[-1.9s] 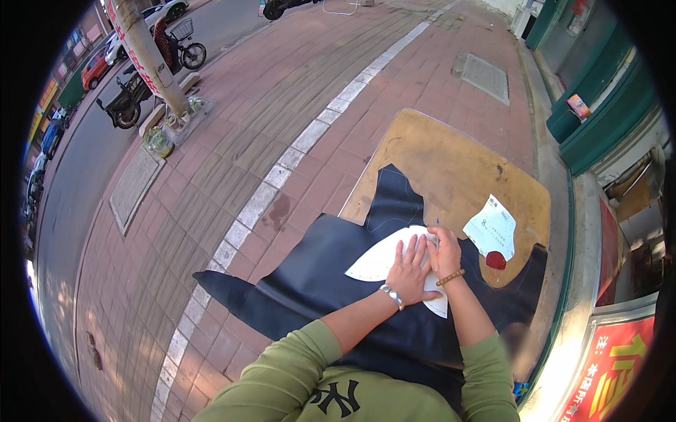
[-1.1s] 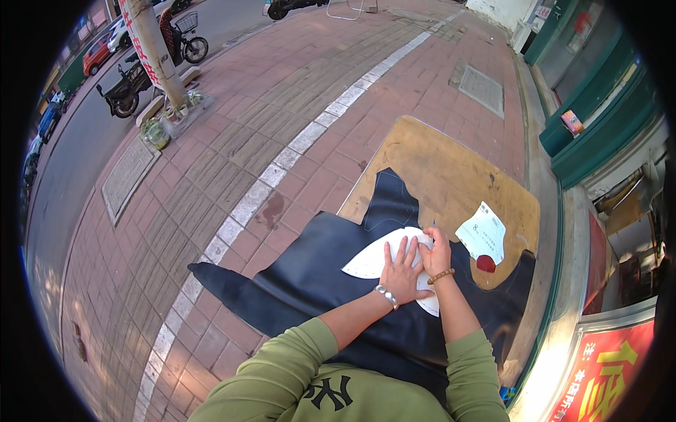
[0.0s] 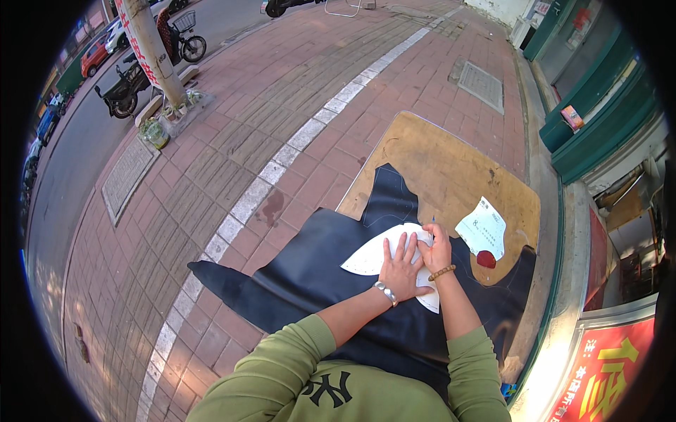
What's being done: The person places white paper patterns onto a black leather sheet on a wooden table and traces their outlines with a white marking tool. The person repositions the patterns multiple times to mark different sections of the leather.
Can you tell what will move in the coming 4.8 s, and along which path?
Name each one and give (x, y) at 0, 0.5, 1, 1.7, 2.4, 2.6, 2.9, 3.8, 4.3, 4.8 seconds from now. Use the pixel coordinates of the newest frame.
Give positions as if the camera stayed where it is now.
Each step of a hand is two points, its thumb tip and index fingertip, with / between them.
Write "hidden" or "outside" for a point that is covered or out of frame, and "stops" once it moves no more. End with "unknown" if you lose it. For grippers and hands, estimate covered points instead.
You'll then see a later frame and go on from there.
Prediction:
curved white paper pattern: (395, 249) (398, 248) (409, 254) (396, 248) (395, 248) (396, 249) (396, 248) (402, 251) stops
thin marking pen with blue tip: (431, 222) (429, 222) (429, 231) (430, 244) (404, 223) (410, 236) (420, 256) (445, 311) (434, 316) (433, 318)

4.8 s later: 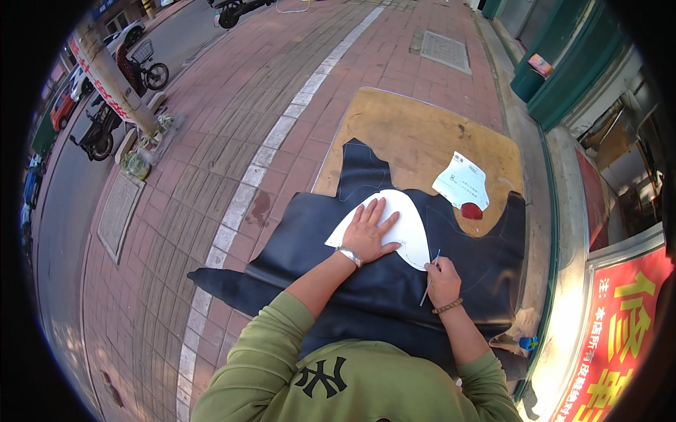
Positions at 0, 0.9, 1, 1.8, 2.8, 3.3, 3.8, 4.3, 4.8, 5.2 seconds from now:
thin marking pen with blue tip: (430, 279) (424, 351) (418, 387) (348, 226) (386, 175) (396, 176) (407, 177) (434, 208) (438, 273) (442, 268)
right hand: (430, 271)/(427, 266) (401, 373)/(391, 358) (397, 393)/(382, 378) (335, 228)/(334, 228) (373, 190)/(377, 191) (383, 184)/(386, 186) (393, 185)/(395, 186) (419, 211)/(422, 212) (431, 269)/(434, 271) (424, 264)/(422, 266)

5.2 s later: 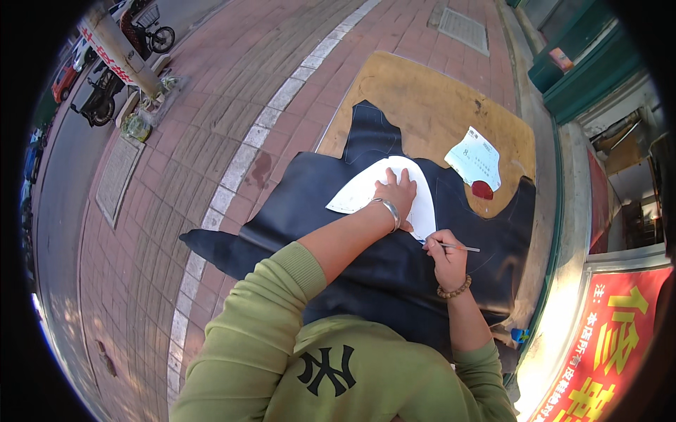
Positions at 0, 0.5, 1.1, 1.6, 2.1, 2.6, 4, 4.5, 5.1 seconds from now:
thin marking pen with blue tip: (449, 246) (367, 216) (350, 212) (376, 207) (388, 209) (416, 219) (448, 245) (449, 242) (452, 240)
left hand: (407, 232)/(412, 182) (368, 189)/(401, 187) (364, 187)/(402, 186) (342, 203)/(401, 187) (343, 202)/(403, 190) (361, 197)/(401, 205) (422, 246)/(415, 203) (423, 246)/(414, 204) (420, 240)/(412, 205)
right hand: (430, 240)/(427, 242) (346, 214)/(344, 211) (335, 210)/(335, 206) (366, 207)/(368, 207) (379, 207)/(382, 209) (409, 217)/(410, 219) (441, 243)/(442, 247) (444, 238)/(444, 242) (442, 238)/(440, 242)

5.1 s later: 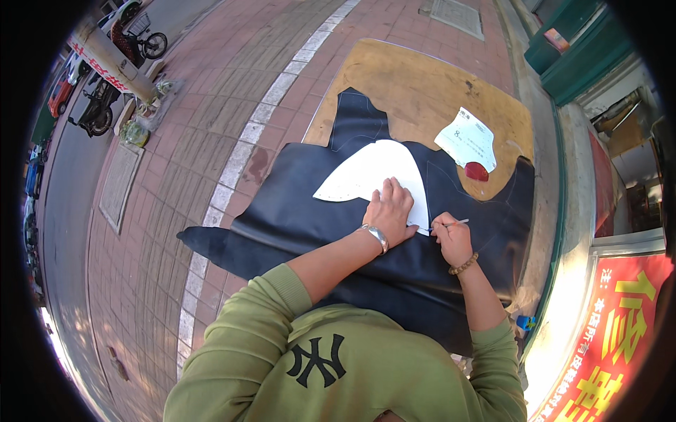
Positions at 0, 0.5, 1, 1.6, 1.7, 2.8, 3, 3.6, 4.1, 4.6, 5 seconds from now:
thin marking pen with blue tip: (447, 225) (441, 224) (436, 219) (429, 213) (427, 213) (424, 194) (422, 194) (412, 195) (400, 190) (383, 181) (381, 179)
left hand: (413, 226)/(404, 191) (405, 218)/(404, 190) (400, 215)/(404, 190) (396, 212)/(400, 187) (396, 212)/(399, 186) (395, 201)/(396, 186) (391, 167)/(393, 171) (394, 157)/(393, 171) (393, 153)/(394, 169) (390, 144)/(395, 169) (392, 144)/(394, 168)
right hand: (436, 223)/(434, 227) (427, 222)/(426, 226) (421, 218)/(420, 222) (414, 210)/(412, 214) (413, 211)/(412, 214) (410, 191)/(407, 195) (409, 193)/(407, 197) (395, 194)/(393, 199) (385, 192)/(386, 197) (369, 182)/(370, 184) (367, 179)/(365, 180)

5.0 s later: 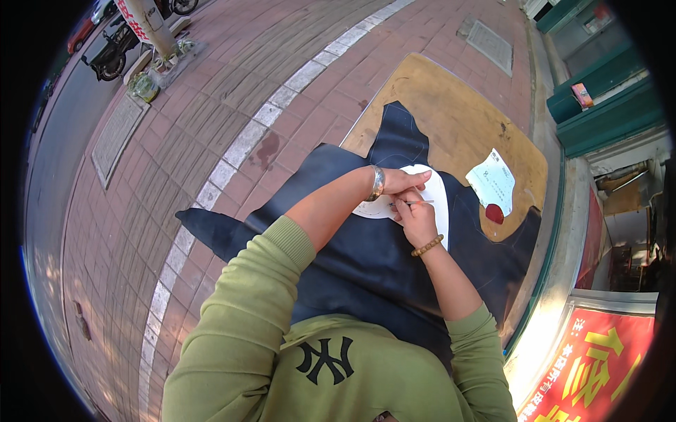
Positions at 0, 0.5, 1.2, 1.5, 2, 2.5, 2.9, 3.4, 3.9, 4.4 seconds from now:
curved white paper pattern: (412, 195) (412, 195) (412, 196) (412, 196) (412, 195) (414, 196) (413, 196) (419, 198) (543, 215) (531, 198)
thin marking pen with blue tip: (411, 203) (403, 210) (397, 208) (385, 210) (375, 211) (406, 221) (431, 230) hidden hidden hidden
left hand: (430, 172)/(421, 193) (430, 171)/(422, 192) (431, 171)/(422, 192) (431, 171)/(422, 191) (431, 170)/(422, 192) (429, 169)/(420, 191) (422, 190)/(415, 189) (406, 228)/(413, 199) (335, 188)/(327, 165) (335, 189)/(326, 165)
right hand: (398, 200)/(395, 200) (386, 209)/(387, 213) (377, 208)/(376, 209) (368, 209)/(367, 209) (361, 208)/(357, 208) (352, 210)/(352, 207) (415, 245)/(420, 234) (436, 239)/(444, 235) (565, 245)/(568, 243) (561, 228)/(562, 224)

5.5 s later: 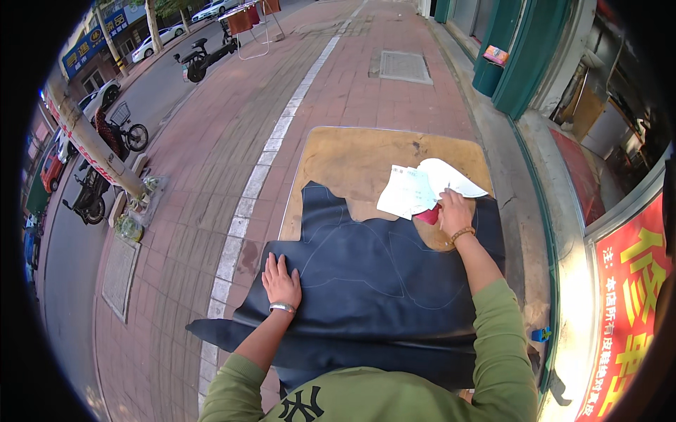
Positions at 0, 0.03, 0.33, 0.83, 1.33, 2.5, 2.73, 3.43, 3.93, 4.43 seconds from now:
thin marking pen with blue tip: (448, 190) (439, 191) (408, 191) (402, 214) (422, 208) (413, 263) (464, 284) hidden hidden (356, 319)
narrow printed paper pattern: (397, 191) (397, 191) (395, 190) (396, 188) (398, 190) (313, 265) (278, 252) (281, 272) (283, 276) (265, 282)
black leather sheet: (361, 293) (361, 293) (361, 293) (361, 293) (361, 293) (361, 293) (361, 293) (365, 290) (364, 296) (355, 309)
left hand: (295, 271)/(281, 256) (295, 271)/(281, 256) (296, 272)/(281, 256) (297, 273)/(283, 257) (389, 213)/(375, 201) (299, 284)/(304, 280) (267, 279)/(265, 274) (262, 282)/(261, 284) (262, 286)/(261, 286) (273, 245)/(277, 249)
right hand: (446, 208)/(448, 194) (437, 211)/(438, 197) (410, 216)/(406, 200) (405, 216)/(402, 211) (410, 228)/(417, 211) (400, 289)/(407, 268) (442, 311)/(453, 291) (506, 328)/(506, 309) (518, 314)/(516, 309) (351, 320)/(345, 313)

